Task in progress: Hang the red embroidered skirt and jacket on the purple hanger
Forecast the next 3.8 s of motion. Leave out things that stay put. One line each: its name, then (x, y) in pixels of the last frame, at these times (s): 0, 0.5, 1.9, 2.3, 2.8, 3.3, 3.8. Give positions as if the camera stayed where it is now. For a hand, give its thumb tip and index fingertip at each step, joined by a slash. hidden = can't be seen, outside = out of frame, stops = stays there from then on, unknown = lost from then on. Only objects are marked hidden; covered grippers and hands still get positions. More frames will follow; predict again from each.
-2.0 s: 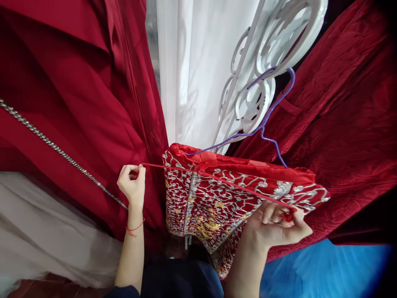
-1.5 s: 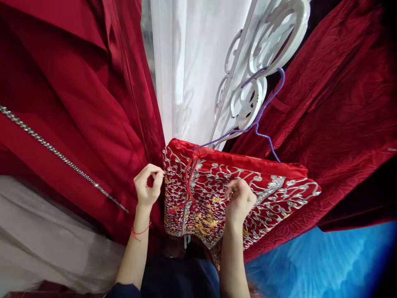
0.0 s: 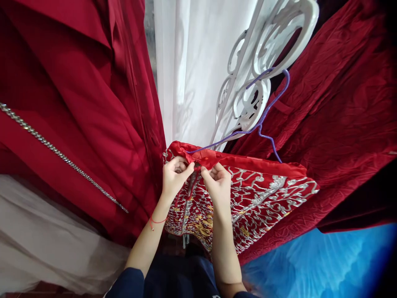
left hand: (195, 162)/(190, 167) (161, 167)/(159, 166) (157, 169)/(170, 149) (193, 160)/(199, 156) (189, 159)/(195, 155) (194, 157)/(197, 159) (194, 157)/(195, 158)
right hand: (201, 166)/(202, 169) (201, 171)/(202, 171) (202, 168)/(201, 170) (195, 163)/(197, 167) (196, 162)/(197, 171) (196, 167)/(198, 174) (193, 172)/(196, 180)

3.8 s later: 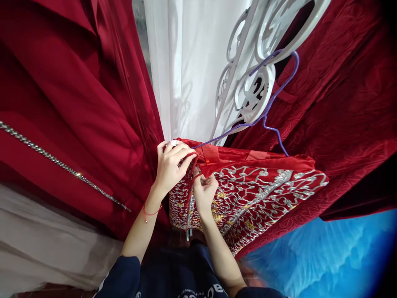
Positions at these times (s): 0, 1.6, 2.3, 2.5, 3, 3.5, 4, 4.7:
red embroidered skirt: (233, 195) (224, 188) (212, 188) (216, 194) (220, 204) (238, 235) outside hidden
left hand: (194, 153)/(196, 154) (180, 149)/(167, 135) (163, 142)/(161, 145) unknown
right hand: (194, 169)/(197, 176) (299, 194)/(298, 187) (298, 169)/(305, 163) (299, 168)/(295, 168) (312, 192)/(306, 199) (370, 243)/(321, 215) (328, 288)/(315, 257) unknown

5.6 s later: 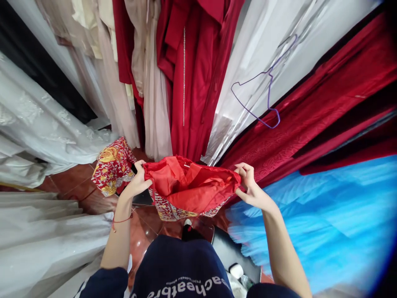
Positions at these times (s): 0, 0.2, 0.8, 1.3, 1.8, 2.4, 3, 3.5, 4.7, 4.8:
red embroidered skirt: (191, 189) (191, 183) (192, 187) (194, 187) (196, 177) (209, 172) (215, 173) (212, 175) (156, 177) (145, 176)
left hand: (154, 178)/(146, 166) (155, 174)/(143, 167) (165, 220)/(156, 203) (154, 188)/(144, 184) (163, 171)/(160, 178) (209, 171)/(191, 166) (190, 173)/(191, 163) (193, 173)/(185, 168) (128, 176)/(105, 166) (126, 186)/(82, 161)
right hand: (232, 185)/(235, 165) (229, 179)/(222, 166) (212, 160)/(213, 159) (212, 158)/(222, 159) (208, 144)/(214, 148) (216, 151)/(213, 147) (224, 135)/(231, 137) (224, 145)/(230, 149) (177, 147)/(178, 139) (171, 144)/(174, 135)

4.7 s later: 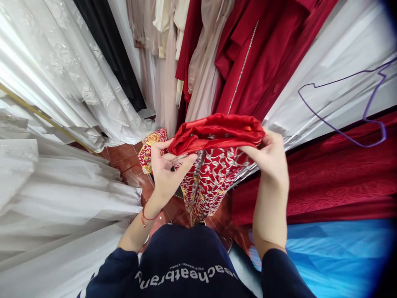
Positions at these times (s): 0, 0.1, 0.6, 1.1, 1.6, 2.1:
red embroidered skirt: (211, 166) (203, 161) (189, 114) (188, 101) (155, 138) (159, 148)
left hand: (192, 157)/(173, 144) (188, 165)/(162, 136) (175, 127)/(172, 124) (192, 123)/(194, 122) (137, 127)/(132, 130) (142, 133)/(143, 140)
right hand: (234, 143)/(238, 135) (232, 138)/(237, 130) (221, 49)/(222, 30) (190, 60)/(189, 53) (137, 103)/(138, 99) (153, 135)/(151, 136)

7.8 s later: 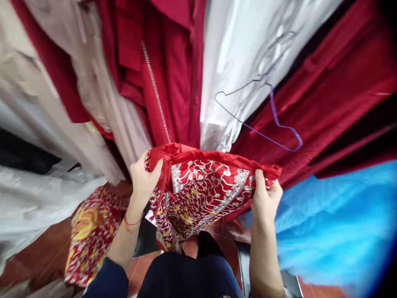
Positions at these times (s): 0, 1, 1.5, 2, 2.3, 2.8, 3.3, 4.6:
red embroidered skirt: (198, 190) (235, 169) (242, 165) (239, 155) (244, 151) (252, 151) (242, 156) (239, 147)
left hand: (160, 156)/(158, 156) (208, 120)/(208, 122) (216, 118)/(214, 122) (218, 101)/(220, 104) (216, 105)/(215, 106) (214, 112)/(212, 113) (208, 119)/(208, 117) (206, 99)/(200, 106)

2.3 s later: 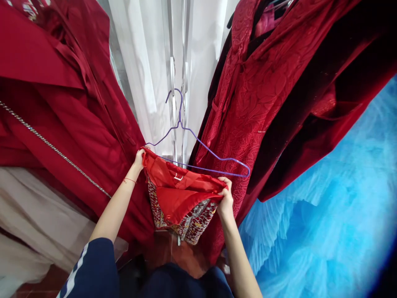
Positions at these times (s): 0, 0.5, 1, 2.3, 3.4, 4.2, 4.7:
red embroidered skirt: (181, 197) (187, 197) (181, 203) (177, 191) (199, 191) (193, 194) (206, 205)
left hand: (147, 147)/(148, 149) (144, 157)/(143, 158) (138, 166)/(140, 162) (129, 147)/(125, 155) (161, 152)/(156, 153) (154, 150)/(150, 152) (157, 152)/(154, 153)
right hand: (220, 191)/(222, 180) (233, 180)/(234, 171) (230, 168)/(225, 165) (214, 156)/(215, 156) (259, 157)/(251, 152) (250, 193)/(243, 193) (264, 178)/(260, 181)

